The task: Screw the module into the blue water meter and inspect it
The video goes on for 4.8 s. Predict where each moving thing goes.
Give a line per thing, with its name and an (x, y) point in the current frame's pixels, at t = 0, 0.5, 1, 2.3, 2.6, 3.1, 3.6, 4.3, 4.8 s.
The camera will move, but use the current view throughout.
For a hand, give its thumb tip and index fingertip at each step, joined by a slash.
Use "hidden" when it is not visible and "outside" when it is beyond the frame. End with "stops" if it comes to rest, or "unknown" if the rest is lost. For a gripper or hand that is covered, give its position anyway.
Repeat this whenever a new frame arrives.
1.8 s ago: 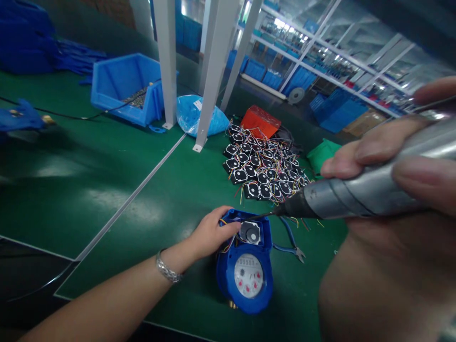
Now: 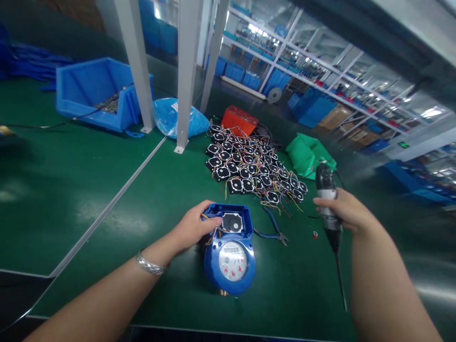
blue water meter: (230, 249) (231, 250) (233, 255) (245, 240) (238, 235) (238, 231) (242, 231) (252, 230) (253, 235)
electric screwdriver: hidden (313, 216) (314, 227) stops
left hand: (222, 219)/(219, 212) (223, 222)/(219, 205) (222, 235)/(224, 211) (232, 224)/(234, 215) (236, 233)/(236, 218) (230, 223)/(229, 214) (230, 225)/(229, 215) (234, 242)/(235, 216) (236, 254)/(237, 229)

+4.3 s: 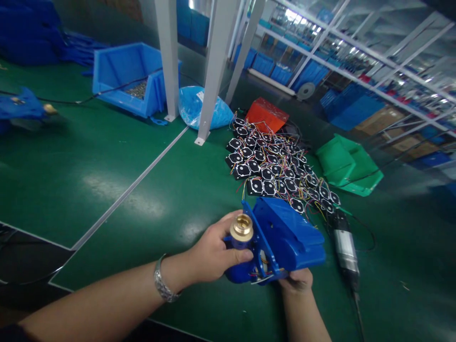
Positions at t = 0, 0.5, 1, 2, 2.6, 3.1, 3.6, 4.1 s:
blue water meter: (274, 243) (275, 249) (267, 247) (267, 246) (266, 247) (266, 248) (258, 249) (245, 265)
left hand: (254, 255)/(257, 224) (255, 270)/(257, 239) (251, 251)/(252, 218) (252, 244)/(253, 220) (251, 245)/(255, 221) (251, 248)/(253, 213) (251, 240)/(251, 218) (238, 210)/(249, 229)
right hand: (290, 268)/(290, 231) (302, 253)/(285, 229) (277, 284)/(269, 228) (277, 281)/(274, 234) (279, 283)/(271, 237) (281, 289)/(268, 233) (286, 285)/(265, 241) (272, 306)/(236, 248)

